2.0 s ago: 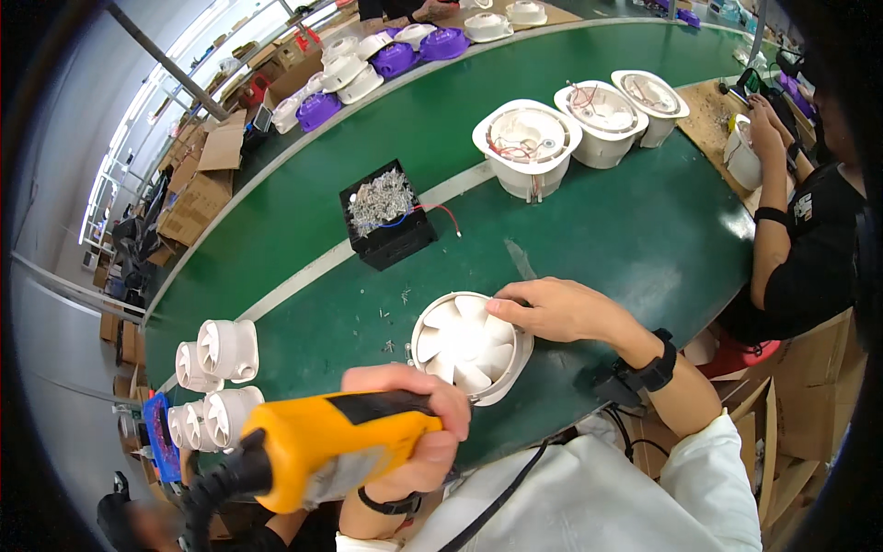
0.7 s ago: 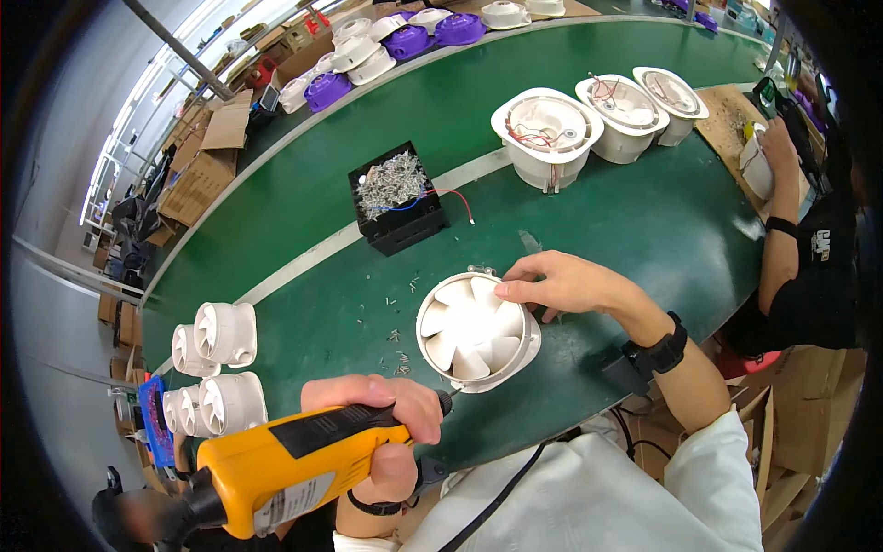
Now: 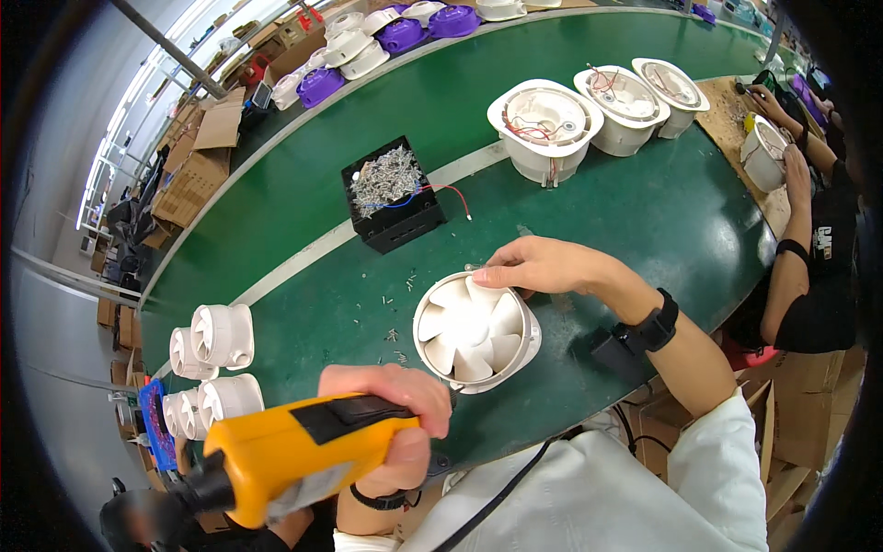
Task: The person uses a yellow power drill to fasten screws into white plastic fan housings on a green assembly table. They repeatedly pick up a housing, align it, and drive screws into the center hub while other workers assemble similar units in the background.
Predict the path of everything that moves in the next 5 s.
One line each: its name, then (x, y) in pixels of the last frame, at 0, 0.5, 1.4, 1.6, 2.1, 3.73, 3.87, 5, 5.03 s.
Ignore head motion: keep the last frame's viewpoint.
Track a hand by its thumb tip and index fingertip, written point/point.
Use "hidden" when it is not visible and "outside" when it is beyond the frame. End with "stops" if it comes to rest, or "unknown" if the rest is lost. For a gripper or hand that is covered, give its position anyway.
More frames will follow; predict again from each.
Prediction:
yellow power drill: (315, 448) (241, 464) (218, 473) (216, 470) (231, 469) (368, 497) (370, 496) (302, 434) (291, 444)
white plastic fan housing: (475, 331) (476, 331) (460, 287) (483, 252) (507, 281) (479, 300) (480, 299) (482, 289) (485, 289)
left hand: (415, 448)/(388, 380) (293, 467)/(290, 392) (229, 476)/(227, 426) (229, 470)/(228, 420) (258, 470)/(258, 410) (421, 531)/(401, 443) (425, 532)/(405, 440) (344, 424)/(330, 367) (330, 436)/(320, 374)
right hand: (479, 279)/(493, 285) (475, 277)/(492, 281) (497, 338)/(483, 284) (501, 291)/(523, 218) (549, 225)/(535, 238) (503, 273)/(529, 253) (502, 273)/(529, 253) (508, 310)/(533, 237) (511, 313)/(536, 241)

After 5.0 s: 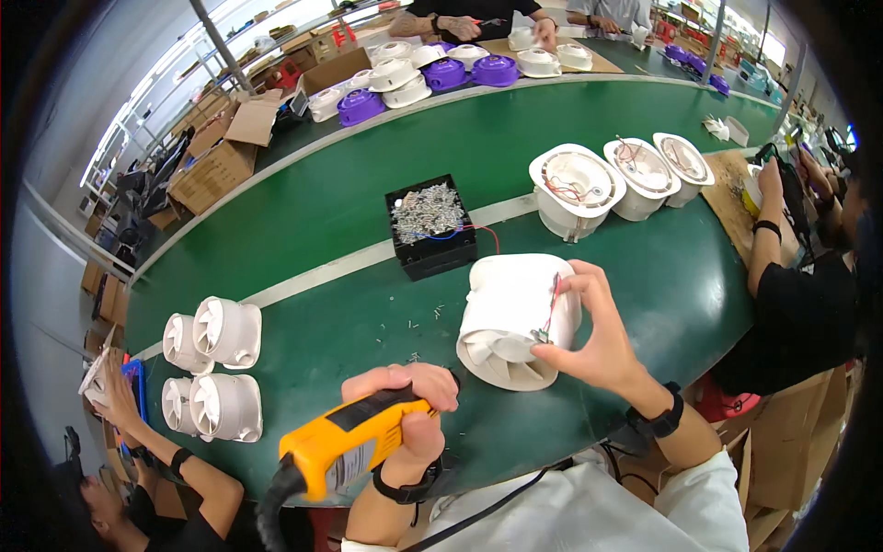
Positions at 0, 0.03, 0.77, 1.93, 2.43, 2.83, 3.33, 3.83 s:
yellow power drill: (359, 435) (351, 444) (307, 500) (351, 490) (389, 480) (386, 480) (317, 483) (315, 459)
white plastic fan housing: (517, 320) (519, 321) (525, 357) (496, 366) (513, 362) (521, 361) (581, 321) (697, 252)
left hand: (412, 424)/(391, 373) (401, 435)/(384, 377) (353, 528)/(322, 457) outside/(309, 493) outside/(328, 517) outside/(324, 519) (322, 531)/(300, 463) (300, 498)/(289, 442)
right hand: (537, 341)/(565, 281) (539, 344)/(567, 284) (602, 328)/(573, 293) (500, 403)/(499, 323) (491, 397)/(495, 320) (486, 394)/(497, 318) (570, 369)/(576, 300) (638, 324)/(651, 271)

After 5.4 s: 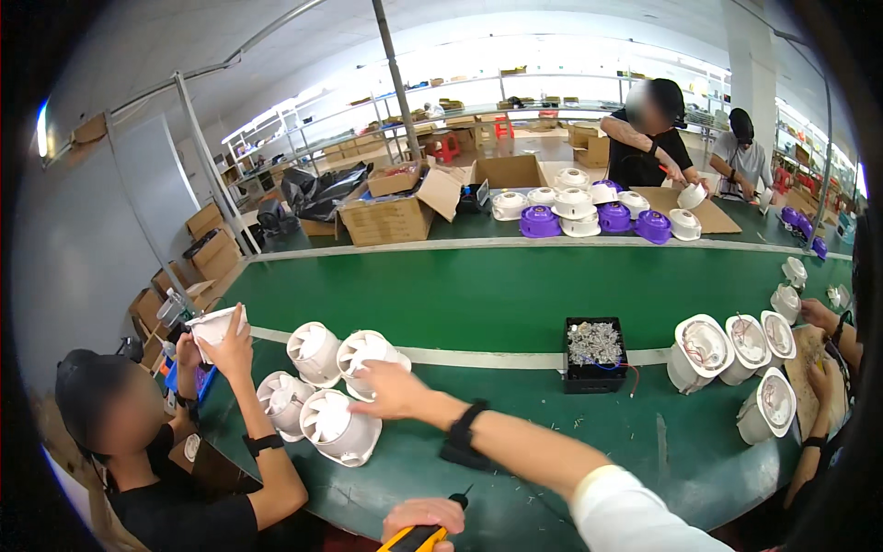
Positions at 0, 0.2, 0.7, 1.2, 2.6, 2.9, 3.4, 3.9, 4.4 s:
yellow power drill: (421, 534) (422, 533) (497, 520) (510, 519) (589, 469) (589, 463) (578, 428) (574, 422) (563, 428)
white plastic fan housing: (370, 362) (365, 363) (455, 393) (535, 387) (624, 464) (621, 464) (614, 452) stops
white plastic fan housing: (339, 428) (334, 427) (416, 464) (481, 465) stops
left hand: (456, 551)/(436, 516) outside/(408, 535) outside/(442, 523) outside/(460, 526) (622, 476)/(598, 448) (621, 466)/(597, 436) (617, 434)/(589, 412) (618, 432)/(595, 408) (619, 438)/(598, 412)
right hand: (356, 408)/(361, 374) (344, 406)/(345, 374) (427, 433)/(433, 409) (574, 373)/(570, 376) (619, 502)/(642, 434) (617, 500)/(638, 434) (610, 489)/(630, 426) (610, 490)/(626, 429) unknown

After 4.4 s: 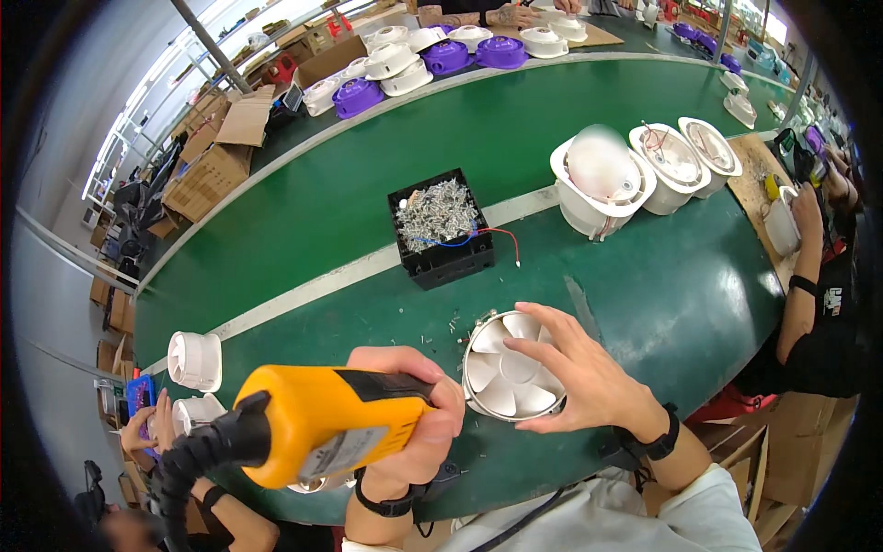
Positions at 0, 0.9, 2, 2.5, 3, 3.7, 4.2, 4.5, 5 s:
yellow power drill: (331, 421) (383, 393) (267, 439) (254, 453) (304, 405) (344, 446) (396, 487) (408, 482) (453, 435)
white plastic fan housing: (518, 366) (522, 368) (513, 356) (516, 368) (567, 374) (534, 378) stops
left hand: (449, 411)/(409, 361) (469, 382)/(426, 358) (324, 409)/(298, 373) (347, 434)/(299, 386) (328, 442)/(332, 346) (338, 521)/(417, 388) outside/(467, 403) (467, 549)/(486, 407) (516, 506)/(509, 390)

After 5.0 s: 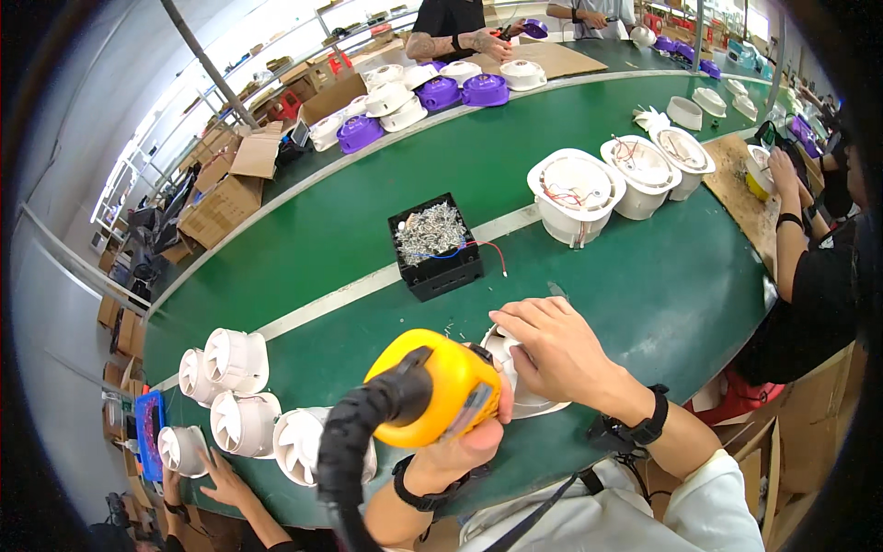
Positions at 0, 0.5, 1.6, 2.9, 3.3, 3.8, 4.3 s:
yellow power drill: (435, 389) (422, 388) (380, 461) (231, 438) (351, 443) (368, 419) (376, 394)
white plastic fan housing: (524, 367) (524, 371) (519, 370) (542, 378) (525, 359) stops
left hand: (487, 443)/(486, 360) (462, 444)/(479, 359) (364, 538)/(410, 388) (217, 497)/(274, 392) (362, 514)/(416, 387) (379, 478)/(421, 360) (389, 448)/(432, 349)
right hand: (523, 349)/(505, 316) (524, 349)/(504, 317) (515, 352)/(500, 321) (544, 326)/(528, 315) (559, 322)/(547, 309) stops

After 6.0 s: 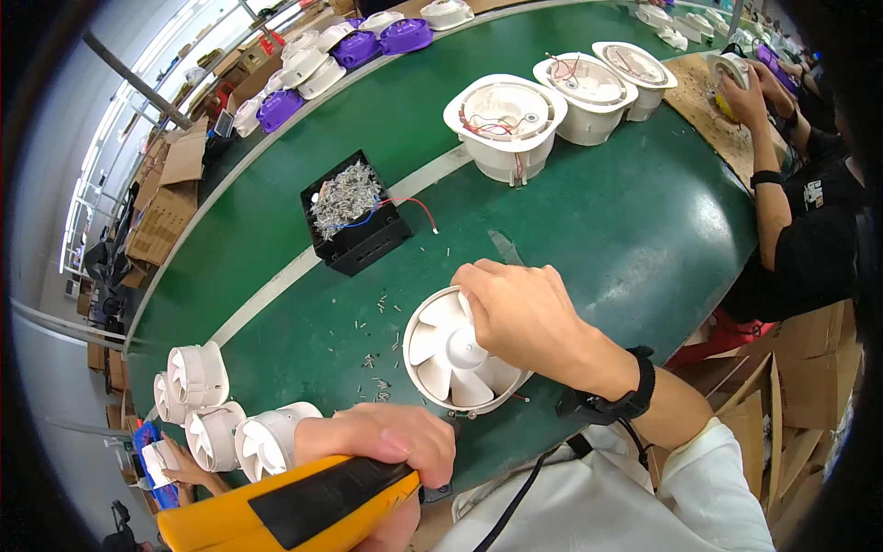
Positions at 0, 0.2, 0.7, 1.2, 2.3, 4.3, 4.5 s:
yellow power drill: (304, 508) (300, 506) (314, 521) (211, 467) (186, 448) (198, 511) (236, 473)
white plastic fan housing: (465, 351) (463, 352) (464, 354) (479, 335) (505, 302) (470, 345) (471, 350)
left hand: outside/(365, 425) outside/(375, 439) outside/(396, 444) (223, 531)/(260, 388) (214, 489)/(229, 380) outside/(225, 452) (247, 535)/(281, 408)
right hand: (478, 292)/(475, 290) (477, 297)/(477, 294) (475, 302)/(479, 296) (483, 281)/(477, 277) (532, 272)/(539, 230) (485, 287)/(480, 288) (487, 298)/(479, 294)

